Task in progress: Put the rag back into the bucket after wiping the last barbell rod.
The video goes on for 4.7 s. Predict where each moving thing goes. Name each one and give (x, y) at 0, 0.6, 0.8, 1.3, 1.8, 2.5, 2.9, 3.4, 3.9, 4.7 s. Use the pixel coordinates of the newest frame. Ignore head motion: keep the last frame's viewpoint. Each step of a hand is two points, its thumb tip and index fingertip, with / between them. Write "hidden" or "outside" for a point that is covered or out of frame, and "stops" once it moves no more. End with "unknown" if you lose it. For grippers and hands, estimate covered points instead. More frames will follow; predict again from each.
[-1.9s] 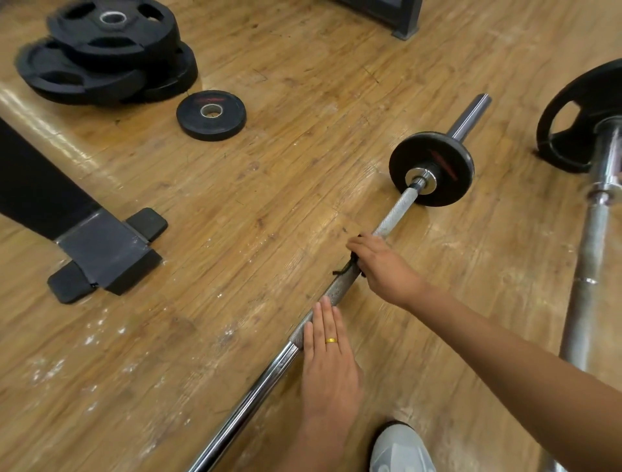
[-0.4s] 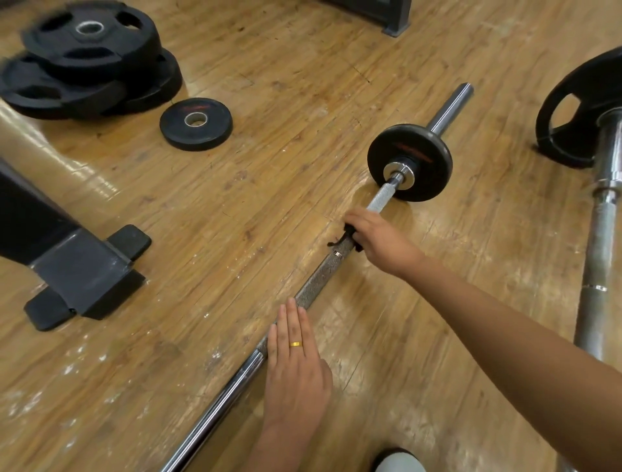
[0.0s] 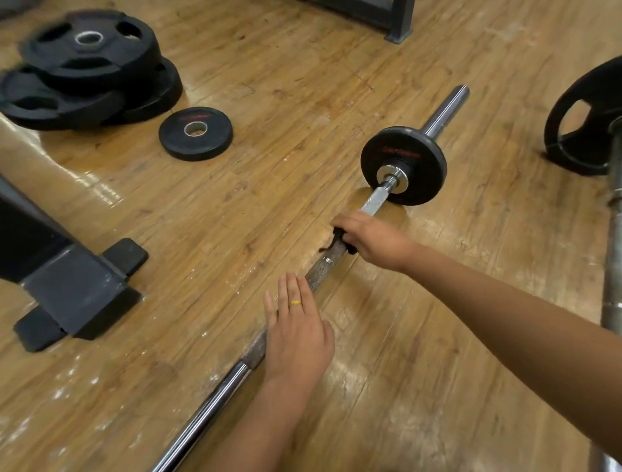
green and black rag: (340, 238) (347, 217) (362, 194) (338, 225) (350, 218) (342, 224) (342, 223) (339, 247) (370, 204) (368, 213)
left hand: (322, 322)/(295, 279) (313, 302)/(287, 266) (315, 304)/(288, 271) (317, 301)/(288, 272) (319, 305)/(290, 271) (334, 293)/(303, 252) (331, 299)/(299, 245) (334, 305)/(310, 251) (347, 300)/(312, 253) (353, 285)/(332, 247)
right hand: (349, 236)/(334, 221) (355, 215)/(341, 203) (366, 194)/(356, 185) (344, 224)/(333, 214) (358, 216)/(347, 198) (347, 221)/(336, 205) (347, 223)/(336, 208) (347, 244)/(333, 228) (377, 201)/(367, 185) (375, 215)/(366, 193)

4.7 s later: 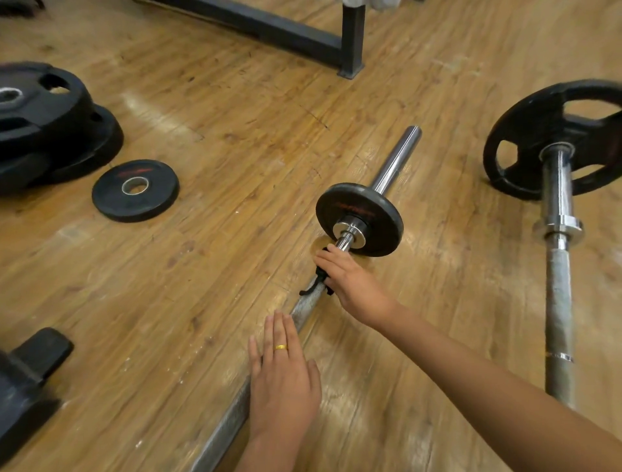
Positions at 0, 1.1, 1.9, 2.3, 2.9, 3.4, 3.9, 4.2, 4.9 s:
green and black rag: (322, 276) (371, 183) (381, 163) (366, 159) (355, 153) (363, 136) (368, 130) (351, 159) (373, 159)
left hand: (308, 365)/(284, 321) (353, 279)/(343, 240) (351, 282)/(344, 239) (339, 269)/(331, 230) (327, 247)/(309, 210) (328, 242)/(308, 202) (325, 238)/(309, 207) (323, 241)/(308, 207) (349, 256)/(335, 216)
right hand: (329, 278)/(318, 254) (378, 186)/(369, 176) (384, 164)/(380, 157) (370, 159)/(366, 154) (358, 153)/(354, 145) (367, 138)/(365, 144) (372, 132)/(369, 136) (355, 161)/(349, 146) (378, 162)/(373, 155)

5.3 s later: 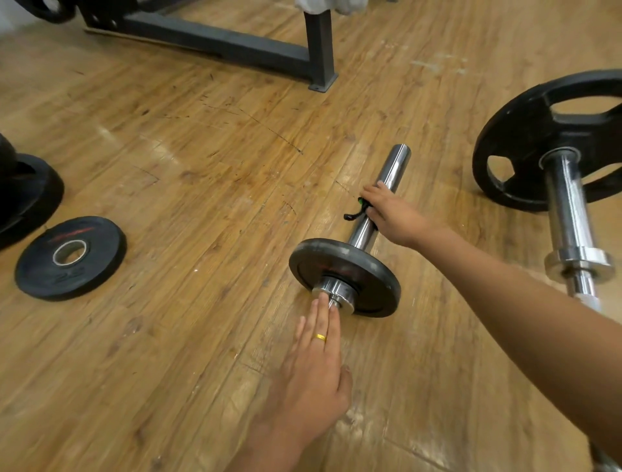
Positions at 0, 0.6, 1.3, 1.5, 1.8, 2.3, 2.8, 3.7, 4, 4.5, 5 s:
green and black rag: (363, 205) (398, 179) (385, 196) (364, 231) (357, 222) (357, 199) (376, 367) hidden hidden hidden hidden
left hand: (343, 352)/(331, 293) (382, 395)/(362, 329) (363, 384)/(349, 322) (353, 380)/(339, 320) (332, 378)/(323, 317) (253, 378)/(255, 318) outside/(240, 374) unknown
right hand: (370, 209)/(362, 189) (406, 180)/(402, 176) (391, 197)/(384, 197) (373, 231)/(360, 214) (357, 230)/(350, 204) (388, 220)/(356, 178) (431, 428)/(375, 339) unknown

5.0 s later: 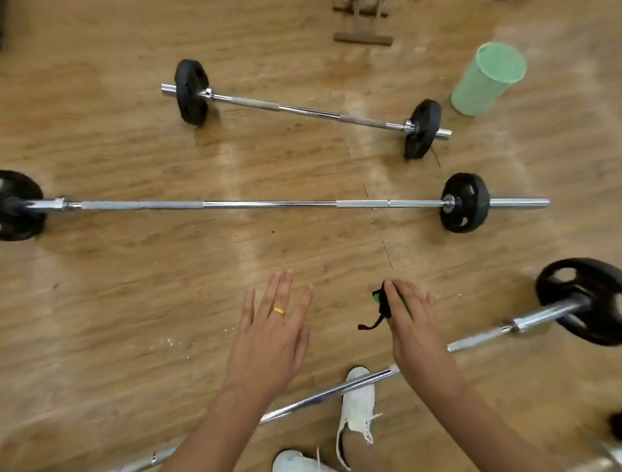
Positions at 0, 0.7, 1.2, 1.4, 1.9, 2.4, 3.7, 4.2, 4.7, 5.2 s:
green and black rag: (384, 302) (555, 227) (559, 108) (545, 71) outside outside outside outside outside outside
left hand: (302, 328)/(304, 290) (479, 197)/(480, 168) (506, 85)/(517, 59) (479, 43)/(490, 21) outside outside outside outside outside outside
right hand: (400, 324)/(389, 284) (552, 260)/(573, 209) (556, 139)/(580, 88) (549, 101)/(568, 52) outside outside outside outside outside outside

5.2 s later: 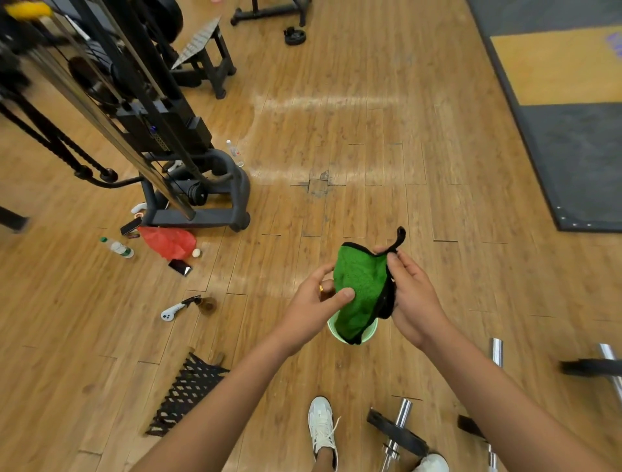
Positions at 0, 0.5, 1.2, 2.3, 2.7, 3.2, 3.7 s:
green and black rag: (363, 290) (344, 300) (350, 310) (352, 307) (352, 327) (354, 342) (353, 343)
left hand: (354, 290)/(341, 262) (346, 292)/(339, 259) (335, 283)/(339, 267) (330, 316)/(352, 287) (339, 343)/(354, 320) (348, 349)/(356, 334) (352, 352)/(354, 334)
right hand: (390, 255)/(372, 252) (359, 306)/(361, 273) (365, 289)/(368, 275) (376, 304)/(374, 285) (376, 334)/(377, 318) (369, 346)/(369, 331) (369, 348)/(367, 332)

